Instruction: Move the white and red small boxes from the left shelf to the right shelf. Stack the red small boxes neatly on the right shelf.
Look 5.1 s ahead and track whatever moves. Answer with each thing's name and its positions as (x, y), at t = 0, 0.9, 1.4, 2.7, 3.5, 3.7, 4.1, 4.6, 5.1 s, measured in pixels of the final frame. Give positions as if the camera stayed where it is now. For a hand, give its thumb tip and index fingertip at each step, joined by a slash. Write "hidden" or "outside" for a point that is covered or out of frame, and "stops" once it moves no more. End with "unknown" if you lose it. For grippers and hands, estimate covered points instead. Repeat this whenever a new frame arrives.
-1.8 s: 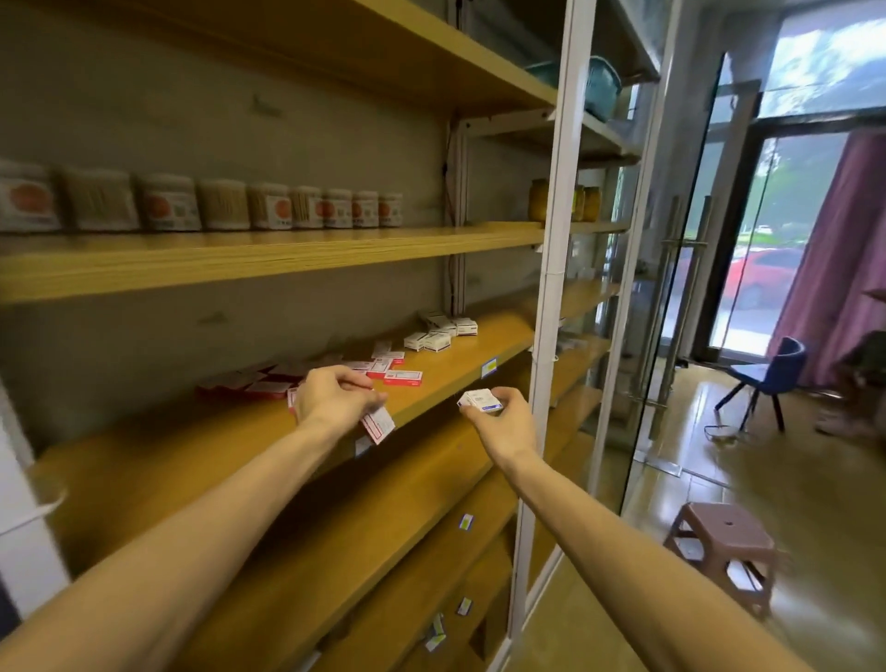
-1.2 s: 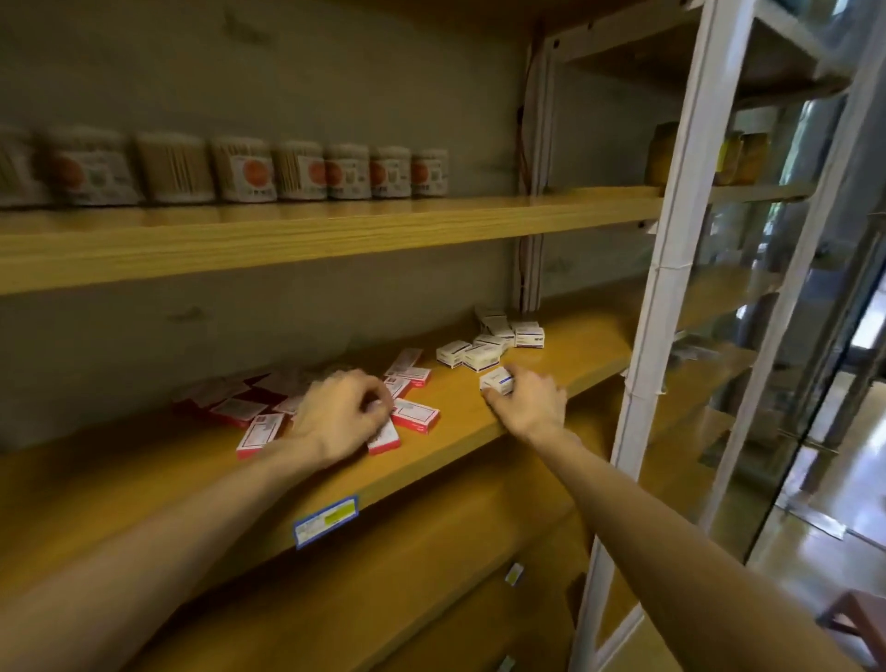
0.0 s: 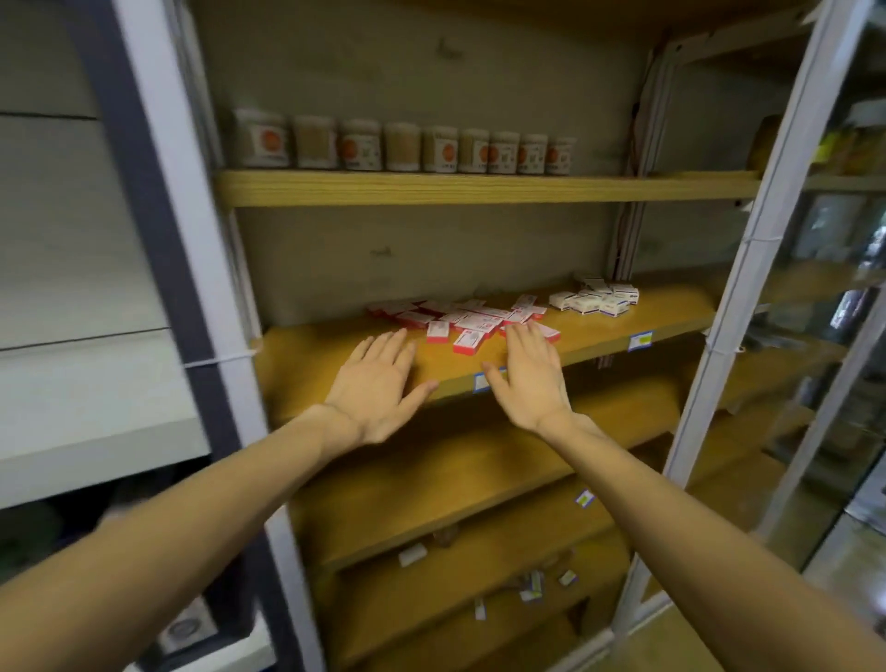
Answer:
small red and white box: hidden outside outside (176, 446) (451, 355) (452, 353) (457, 345) stops
small red and white box: hidden outside outside (283, 405) (489, 350) (489, 347) (487, 340) (495, 339) (500, 316)
left hand: (439, 379)/(418, 340) outside outside (236, 451)/(251, 406) (464, 364)/(457, 345) (466, 364)/(457, 342) (471, 354)/(455, 330) (471, 356)/(454, 336) (471, 355)/(456, 339)
right hand: (485, 357)/(511, 322) outside outside (308, 415)/(332, 381) (493, 358)/(491, 326) (482, 357)/(477, 326) (480, 348)/(475, 332) (482, 352)/(464, 332) (496, 323)/(494, 281)

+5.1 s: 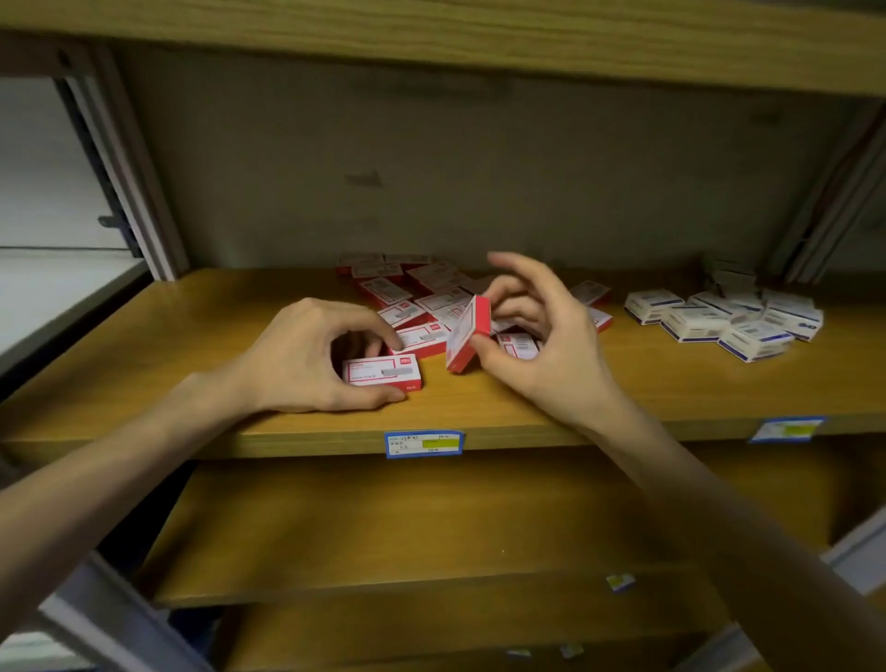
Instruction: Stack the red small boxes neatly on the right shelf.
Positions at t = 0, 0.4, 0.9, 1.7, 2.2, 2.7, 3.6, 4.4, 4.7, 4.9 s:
small red and white box: (422, 338) (422, 338) (422, 338) (422, 338) (422, 338) (422, 338) (422, 338) (383, 318) (386, 350) (387, 360)
small red and white box: (382, 373) (378, 374) (381, 382) (378, 383) (381, 375) (376, 390) stops
small red and white box: (468, 334) (451, 366) (462, 384) (476, 388) (466, 379) (456, 384) stops
small red and white box: hidden hidden hidden hidden hidden hidden (524, 361) (524, 340) (521, 334) (532, 321)
left hand: (403, 393)/(405, 350) (396, 391)/(396, 352) (400, 398)/(403, 358) (400, 400)/(403, 367) (400, 398)/(402, 361) (397, 412)/(400, 371) (396, 323)/(405, 319) (375, 328)/(377, 300) (375, 355)/(383, 322) (372, 369)/(382, 327)
right hand: (471, 341)/(492, 259) (470, 379)/(461, 325) (449, 399)/(451, 344) (485, 414)/(440, 348) (455, 406)/(454, 344) (452, 394)/(452, 349) (515, 391)/(550, 313) (549, 339)/(541, 341) (554, 313)/(548, 313) (568, 296)/(562, 297)

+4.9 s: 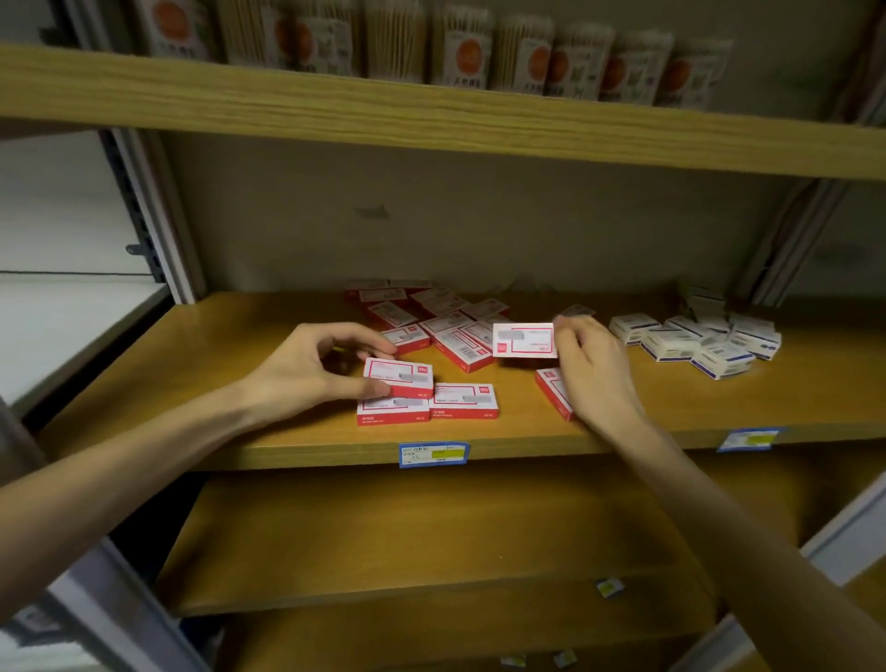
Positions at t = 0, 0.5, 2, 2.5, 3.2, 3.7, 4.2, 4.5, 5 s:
small red and white box: (393, 410) (393, 410) (402, 412) (406, 415) (412, 415) (398, 415) stops
small red and white box: (525, 341) (473, 363) (469, 387) stops
small red and white box: (555, 392) (555, 392) hidden hidden hidden (560, 384) (524, 351) (492, 367) (485, 366)
left hand: (387, 385)/(394, 347) (384, 395)/(390, 356) (392, 416)/(400, 365) (396, 420)/(407, 361) (405, 422)/(411, 375) (418, 339)/(404, 324) (386, 354)/(385, 322) (385, 364)/(386, 330) (380, 353)/(380, 326)
right hand: (557, 319)/(551, 319) (437, 320)/(450, 350) (462, 407)/(448, 349) (462, 408)/(452, 361) (461, 416)/(460, 337) (543, 405)/(569, 346) (538, 377)/(543, 327) (481, 394)/(494, 344) (474, 392)/(468, 330)

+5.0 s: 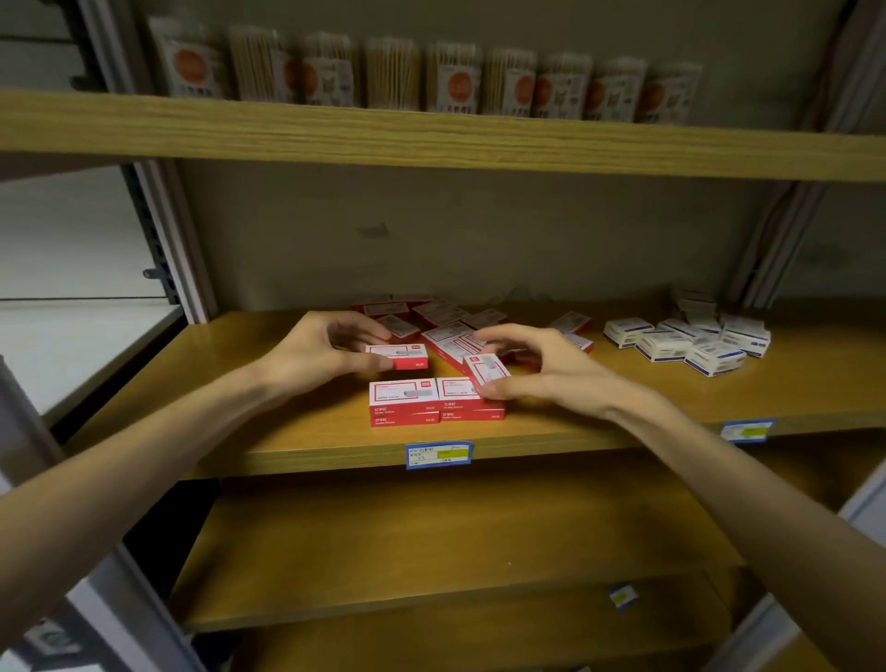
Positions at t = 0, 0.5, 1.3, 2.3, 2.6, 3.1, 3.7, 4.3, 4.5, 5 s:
small red and white box: (404, 395) (404, 395) (404, 395) (407, 370) (410, 364) stops
small red and white box: (467, 392) (467, 392) (467, 392) (471, 376) stops
small red and white box: (489, 373) (504, 339) (484, 426) (493, 405) (483, 396) (470, 410) stops
small red and white box: (397, 356) (390, 340) (402, 425) (408, 405) stops
small red and white box: (397, 327) (397, 327) (397, 327) (397, 327) (397, 327) (398, 326) (386, 343) (384, 308) (399, 343) (393, 379)
small red and white box: (458, 352) (458, 352) (458, 352) (458, 352) (458, 352) (459, 349) (460, 345) (493, 314) (494, 361) (498, 394)
left hand: (388, 361)/(388, 335) (385, 352)/(379, 325) (397, 445)/(392, 412) (402, 427)/(396, 343) (406, 420)/(405, 346) (399, 339)/(394, 310) (383, 353)/(384, 316) (364, 296)/(382, 307) (384, 316)/(393, 338) (388, 355)/(388, 366)
right hand: (478, 393)/(470, 337) (477, 340)/(509, 318) (439, 424)/(493, 383) (474, 432)/(493, 344) (458, 422)/(483, 341) (445, 348)/(461, 340) (447, 359)/(445, 333) (512, 332)/(517, 283) (519, 380)/(514, 329) (527, 410)/(520, 365)

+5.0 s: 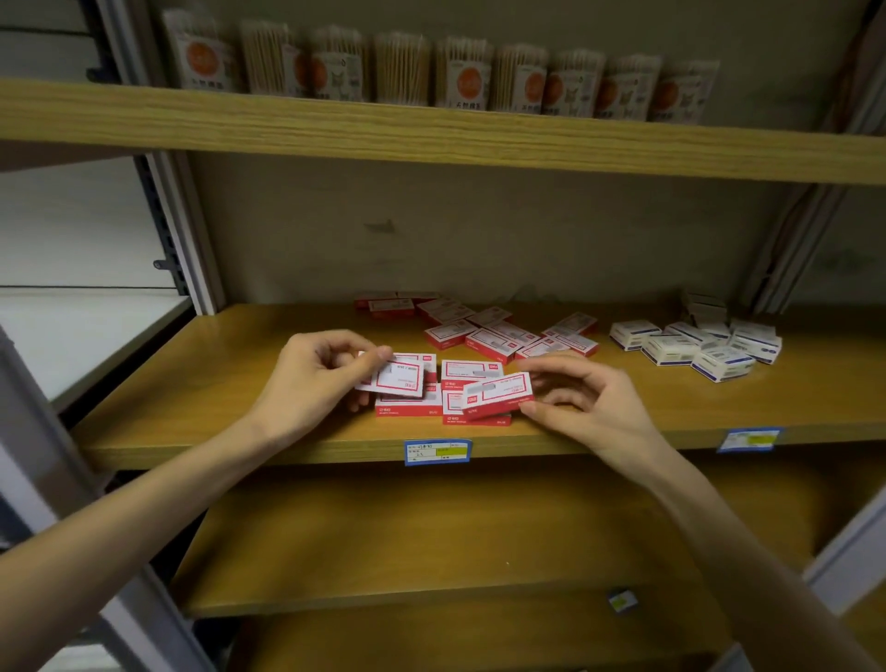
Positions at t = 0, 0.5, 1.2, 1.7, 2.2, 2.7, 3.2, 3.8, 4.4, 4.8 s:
small red and white box: (392, 376) (397, 375) (398, 379) (397, 379) (394, 368) (342, 340) (354, 358) (407, 383) (413, 384) (411, 391)
small red and white box: (497, 394) (488, 401) (483, 404) (476, 399) stops
left hand: (388, 352)/(388, 363) (402, 374)/(397, 360) (399, 385)/(398, 361) (397, 386)/(399, 360) (396, 384)/(398, 349) (360, 343)/(362, 340) (374, 371)/(365, 326) (409, 378)/(426, 355) stops
right hand: (526, 411)/(520, 364) (472, 430)/(479, 382) (493, 415)/(499, 367) (497, 415)/(493, 386) (491, 408)/(483, 387) (487, 412)/(485, 388) (486, 411)/(484, 386) (480, 408)/(479, 387) (475, 411)/(476, 367) (471, 412)/(474, 367)

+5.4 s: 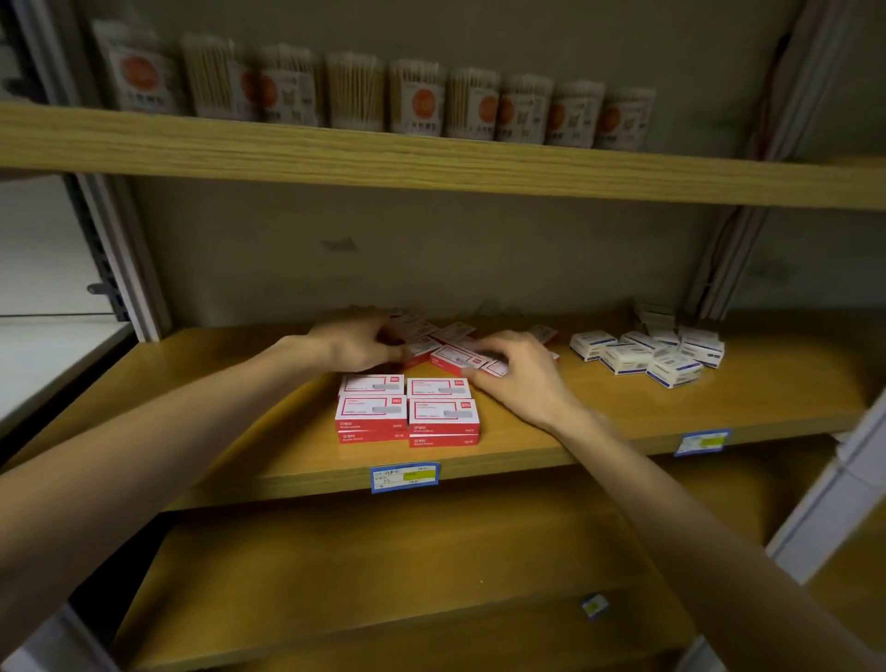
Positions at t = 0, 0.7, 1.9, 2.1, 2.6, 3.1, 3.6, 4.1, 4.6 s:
small red and white box: (419, 348) (409, 348) (374, 443) (374, 444) (379, 448) (379, 436) stops
small red and white box: (460, 360) (460, 367) (448, 449) (448, 444) (451, 437) (449, 431) stops
small red and white box: (476, 352) (476, 352) (476, 352) (476, 352) (476, 352) (476, 352) (476, 352) (486, 355) (495, 333)
small red and white box: (506, 369) (506, 369) (506, 369) (506, 369) (506, 369) (506, 369) (506, 370) (515, 367) (535, 367)
left hand: (415, 349)/(403, 338) (402, 348)/(398, 332) (351, 463)/(357, 423) (347, 469)/(359, 426) (357, 473)/(357, 436) (361, 460)/(362, 422) (417, 342)/(417, 334) (478, 353)/(487, 335) (486, 336)/(488, 320)
right hand: (460, 370)/(471, 346) (464, 377)/(467, 351) (462, 470)/(459, 432) (460, 464)/(458, 426) (458, 451)/(448, 422) (450, 446)/(447, 396) (477, 383)/(501, 339) (490, 374)/(534, 344) (521, 373)/(546, 348)

